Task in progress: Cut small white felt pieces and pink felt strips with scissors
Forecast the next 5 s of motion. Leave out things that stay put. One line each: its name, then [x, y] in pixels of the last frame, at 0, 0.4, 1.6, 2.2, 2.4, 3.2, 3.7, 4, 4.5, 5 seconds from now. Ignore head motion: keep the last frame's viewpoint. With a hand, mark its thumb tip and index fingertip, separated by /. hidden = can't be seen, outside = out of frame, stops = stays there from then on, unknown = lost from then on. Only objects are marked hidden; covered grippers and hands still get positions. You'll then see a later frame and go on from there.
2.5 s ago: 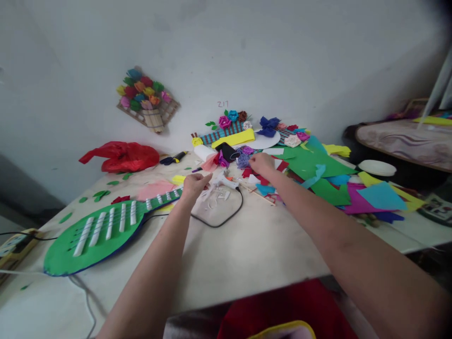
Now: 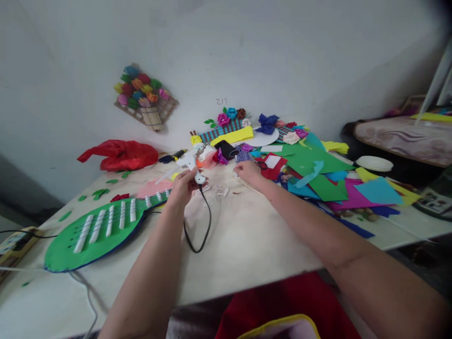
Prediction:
white hot glue gun: [191, 165] [193, 165] [191, 166] [183, 164] [176, 164] [170, 162] [170, 164] [173, 165] [170, 166] [169, 166]
thin wooden stick: [263, 194] [263, 194] [230, 162] [222, 166] [220, 171] stops
left hand: [198, 169]/[202, 172] [199, 171]/[204, 174] [197, 172]/[202, 174] [195, 169]/[197, 171] [188, 168]/[189, 170] [181, 167]/[184, 168] [180, 169]/[184, 169] [182, 170]/[186, 170] [179, 170]/[184, 171] [176, 170]/[182, 171]
right hand: [236, 170]/[234, 171] [250, 185]/[248, 182] [245, 164]/[247, 166] [232, 165]/[233, 166] [239, 157]/[244, 159] [236, 170]/[238, 171] [215, 177]/[213, 175] [208, 190]/[211, 181] [234, 183]/[233, 185] [213, 189]/[205, 183]

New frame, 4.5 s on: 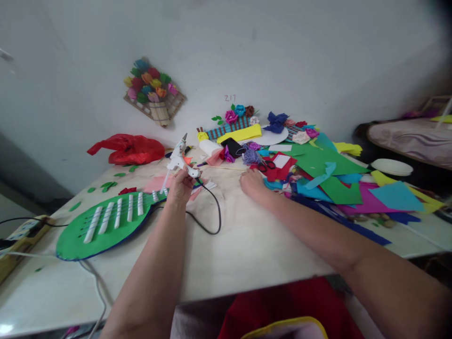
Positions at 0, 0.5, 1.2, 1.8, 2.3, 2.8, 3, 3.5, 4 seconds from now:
white hot glue gun: [179, 161] [178, 161] [178, 161] [182, 162] [192, 162] [212, 165] [213, 165] [217, 166] [222, 168]
dark-handled scissors: [267, 165] [267, 165] [267, 165] [267, 165] [267, 165] [267, 165] [273, 159] [278, 153] hidden
red felt piece: [280, 169] [280, 169] [280, 169] [280, 169] [280, 169] [280, 169] [290, 162] [291, 156] [292, 159]
left hand: [187, 165]/[192, 166] [184, 165]/[190, 166] [184, 166]/[190, 166] [189, 167]/[194, 167] [199, 169]/[203, 169] [219, 173]/[223, 174] [220, 174]/[223, 176] [223, 175]/[226, 177] [227, 177]/[228, 180]
right hand: [241, 181]/[240, 182] [220, 186]/[212, 180] [212, 180]/[209, 178] [238, 176]/[235, 174] [237, 189]/[240, 190] [240, 183]/[241, 174] [248, 178]/[250, 170] [260, 171]/[259, 167] [257, 169]/[259, 166]

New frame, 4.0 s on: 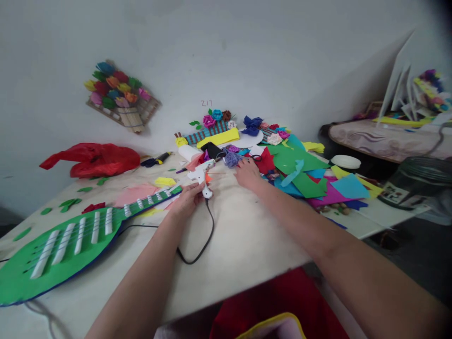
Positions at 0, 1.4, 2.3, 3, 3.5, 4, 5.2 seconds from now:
white hot glue gun: [200, 175] [184, 173] [197, 172] [202, 178] [203, 179] [201, 185] [201, 185]
left hand: [205, 184]/[207, 186] [191, 176]/[192, 182] [205, 177]/[197, 183] [204, 185]/[201, 185] [208, 180]/[198, 181] [188, 169]/[185, 169] [194, 166]/[194, 162]
right hand: [236, 173]/[238, 169] [228, 171]/[223, 171] [220, 177]/[219, 173] [226, 174]/[228, 174] [229, 170]/[230, 168] [227, 161]/[228, 160] [199, 165]/[200, 163]

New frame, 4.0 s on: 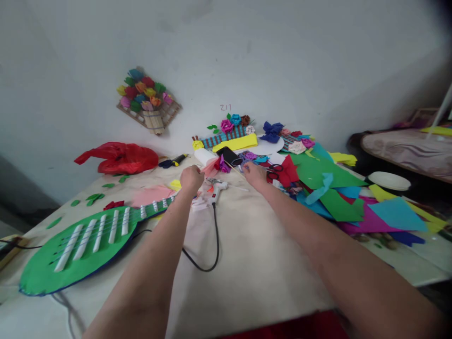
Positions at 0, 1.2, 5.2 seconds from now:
pink felt sheet: [210, 168] hidden [204, 161]
left hand: [203, 173]/[201, 173] [208, 170]/[209, 165] [193, 157]/[193, 164]
right hand: [244, 168]/[244, 167] [214, 170]/[215, 167] unknown

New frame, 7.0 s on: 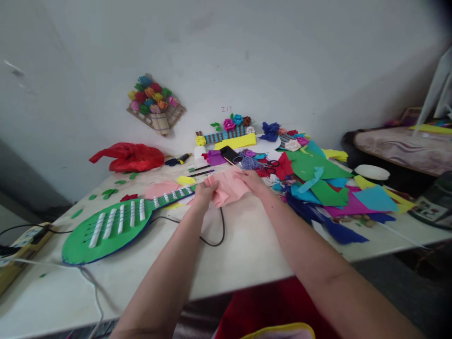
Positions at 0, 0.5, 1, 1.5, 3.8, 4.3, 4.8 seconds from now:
pink felt sheet: [228, 186] [233, 186] [237, 198] [240, 199] [231, 196] [232, 193] [229, 191]
left hand: [221, 182]/[216, 186] [222, 178]/[222, 184] [227, 184]/[224, 189] [230, 187]/[226, 192] [220, 179]/[223, 181] [218, 178]/[220, 178] [214, 174]/[217, 175]
right hand: [234, 175]/[237, 179] [236, 173]/[237, 174] [239, 182]/[240, 183] [241, 183]/[241, 183] [228, 178]/[223, 183] unknown

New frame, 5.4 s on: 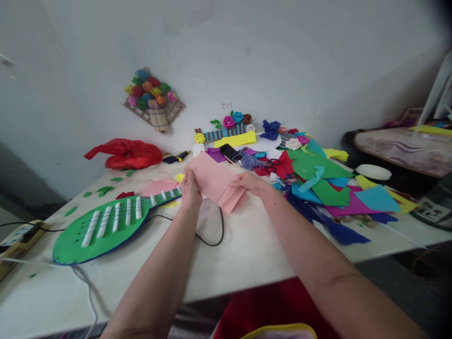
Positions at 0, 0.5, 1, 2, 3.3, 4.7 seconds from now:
pink felt sheet: [216, 181] [223, 181] [227, 194] [218, 182] [225, 179] [212, 170]
dark-handled scissors: [272, 163] [272, 163] [272, 163] [272, 163] hidden [249, 160]
left hand: [192, 168]/[193, 166] [180, 165]/[197, 170] [210, 185]/[208, 182] [213, 178]/[210, 181] [220, 175]/[217, 177] [208, 167]/[204, 168]
right hand: [230, 186]/[233, 185] [237, 181]/[240, 183] [236, 186]/[243, 186] [235, 178]/[240, 180] [267, 165]/[266, 162] [243, 157]/[245, 165]

